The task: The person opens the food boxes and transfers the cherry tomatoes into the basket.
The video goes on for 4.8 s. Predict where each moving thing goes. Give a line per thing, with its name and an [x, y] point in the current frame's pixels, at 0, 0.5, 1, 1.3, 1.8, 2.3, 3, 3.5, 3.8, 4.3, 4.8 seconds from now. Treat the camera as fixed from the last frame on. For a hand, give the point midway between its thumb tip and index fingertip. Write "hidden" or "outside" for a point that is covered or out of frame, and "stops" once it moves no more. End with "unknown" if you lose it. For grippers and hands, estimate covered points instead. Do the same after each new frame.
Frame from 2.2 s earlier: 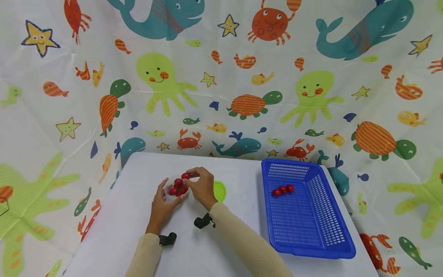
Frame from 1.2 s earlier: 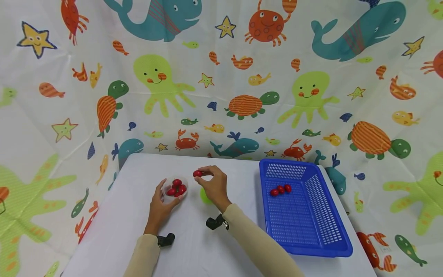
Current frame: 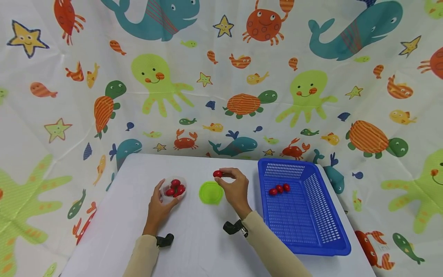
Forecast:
red cherry tomato: [217, 174] [227, 175] [238, 175] [243, 176] [252, 178] [263, 180] [273, 183] [280, 183] [284, 185] stops
right hand: [214, 174] [223, 174] [234, 174] [240, 175] [249, 177] [260, 180] [271, 183] [277, 183] [281, 184] stops

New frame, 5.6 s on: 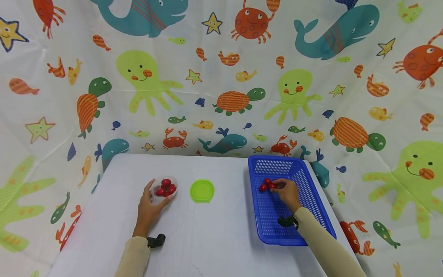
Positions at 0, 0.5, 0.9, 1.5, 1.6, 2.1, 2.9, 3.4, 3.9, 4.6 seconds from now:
red cherry tomato: [272, 186] [271, 188] [271, 189] [275, 196] stops
right hand: [269, 188] [269, 190] [270, 186] [266, 172] [263, 170] [251, 164] [235, 167] [220, 168] [202, 169] [187, 171]

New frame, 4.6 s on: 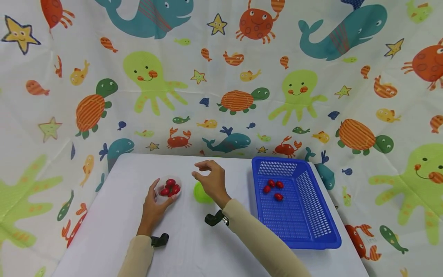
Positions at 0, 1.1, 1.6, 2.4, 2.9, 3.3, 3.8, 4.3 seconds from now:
right hand: [190, 168] [173, 176] [168, 179] [164, 181] [162, 182] [159, 184] stops

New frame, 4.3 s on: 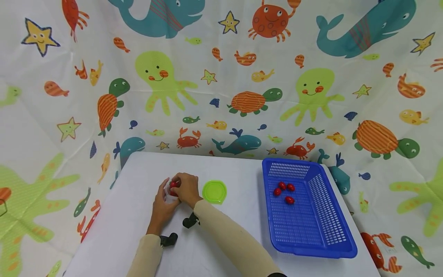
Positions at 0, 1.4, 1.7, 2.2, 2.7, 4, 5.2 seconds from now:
red cherry tomato with green stem: [174, 184] [182, 180] [185, 179] [192, 177] [201, 175] [227, 172] [259, 177]
right hand: [166, 184] [175, 179] [179, 177] [187, 175] [196, 173] [223, 171] [256, 176]

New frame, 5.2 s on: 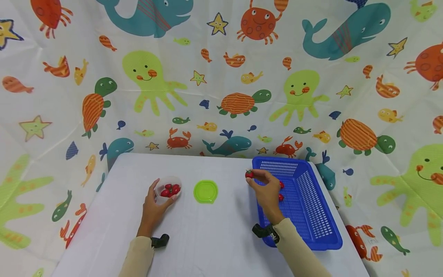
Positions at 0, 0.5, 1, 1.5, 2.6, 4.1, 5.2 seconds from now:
red cherry tomato with green stem: [249, 175] [260, 177] [265, 178] [271, 179] [283, 180] [283, 188] [281, 189]
right hand: [246, 174] [256, 176] [262, 177] [269, 178] [281, 179] [280, 189] [279, 187]

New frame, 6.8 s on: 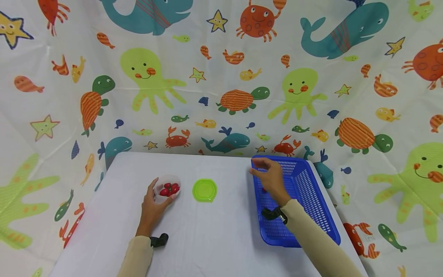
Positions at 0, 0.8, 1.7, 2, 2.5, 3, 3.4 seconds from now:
right hand: [248, 165] [220, 169] [192, 177] [187, 180] [179, 184] [172, 184] [171, 183]

